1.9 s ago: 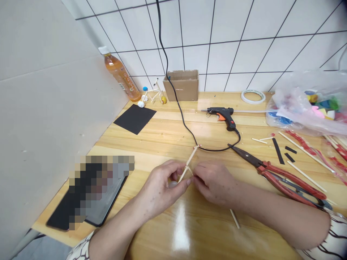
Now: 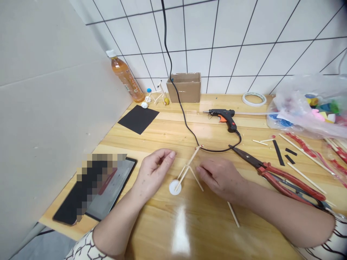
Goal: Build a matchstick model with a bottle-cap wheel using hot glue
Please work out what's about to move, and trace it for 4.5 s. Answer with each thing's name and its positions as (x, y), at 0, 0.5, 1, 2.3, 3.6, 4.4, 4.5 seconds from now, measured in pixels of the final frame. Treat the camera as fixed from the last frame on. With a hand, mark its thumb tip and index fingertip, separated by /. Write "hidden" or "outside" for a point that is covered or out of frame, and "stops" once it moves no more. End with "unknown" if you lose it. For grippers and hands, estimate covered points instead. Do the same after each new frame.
left hand: (176, 154)/(176, 160) (165, 147)/(167, 152) outside (269, 257)/(256, 249) (235, 211)/(239, 212) (243, 198)/(234, 208) (242, 199)/(233, 207)
right hand: (197, 167)/(204, 177) (205, 164)/(212, 176) (236, 193)/(241, 208) (238, 214)/(236, 211) (240, 193)/(239, 199) (239, 205)/(237, 210) (238, 208)/(238, 212)

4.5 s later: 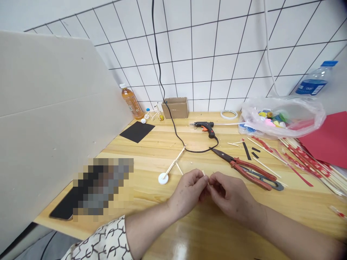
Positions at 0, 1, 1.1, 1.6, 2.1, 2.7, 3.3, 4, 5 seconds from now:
left hand: (210, 176)/(206, 186) (170, 147)/(168, 150) (169, 148)/(166, 151) (173, 159)/(169, 157) (176, 163)/(172, 162) (176, 164)/(173, 162) (177, 166)/(173, 166) (179, 162)/(175, 164) (176, 160)/(175, 164)
right hand: (210, 188)/(211, 192) (214, 177)/(219, 185) (213, 174)/(217, 182) (196, 151)/(194, 151) (191, 150)/(186, 148) (189, 151)/(187, 152) (183, 170)/(189, 173) stops

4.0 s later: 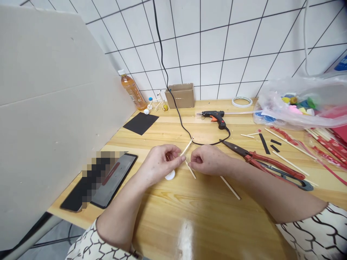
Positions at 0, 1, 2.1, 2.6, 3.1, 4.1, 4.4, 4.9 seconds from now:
matchstick model with white bottle-cap wheel: (184, 157) (183, 155) (175, 158) (178, 159) (180, 164) (188, 166) stops
loose wooden stick: (229, 186) (229, 186) (229, 186) (229, 186) (229, 186) (229, 186) (229, 188) (214, 176)
left hand: (186, 158)/(183, 159) (183, 154)/(182, 158) (171, 154)/(168, 160) (173, 158)/(174, 157) (173, 161)/(173, 164) (179, 159)/(180, 160) (178, 156)/(180, 157) (174, 148)/(178, 147)
right hand: (192, 164)/(199, 169) (193, 164)/(199, 168) (193, 162)/(199, 167) (192, 165)/(195, 168) (192, 166)/(195, 170) (206, 165)/(219, 168) (217, 173)/(226, 178) (209, 169)/(218, 172)

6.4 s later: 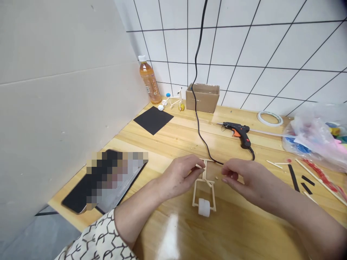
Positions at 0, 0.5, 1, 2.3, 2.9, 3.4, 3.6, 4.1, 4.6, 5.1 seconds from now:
loose wooden stick: (199, 167) (202, 171) (203, 170) (203, 171) (204, 173) stops
black hot glue gun: (239, 131) (239, 131) (239, 131) (252, 129) (234, 151) (232, 158) (232, 159) stops
left hand: (202, 169)/(206, 169) (201, 172)/(207, 175) (200, 171)/(207, 174) (202, 172)/(208, 176) (203, 175)/(209, 177) stops
right hand: (226, 176)/(225, 181) (239, 155)/(242, 161) (248, 145)/(252, 150) (252, 137)/(252, 139) (238, 157)/(227, 152) (239, 167)/(225, 157) (239, 170)/(229, 163) (239, 170)/(229, 165) stops

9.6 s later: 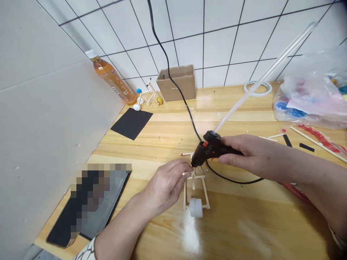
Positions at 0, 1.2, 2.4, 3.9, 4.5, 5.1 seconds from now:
black hot glue gun: (213, 149) (216, 147) (217, 147) (228, 114) (223, 120) (223, 120)
right hand: (219, 159)/(212, 157) (220, 153)/(216, 156) (222, 155)/(217, 157) (232, 122)/(232, 120) (195, 182)/(184, 176) (191, 174)/(178, 178)

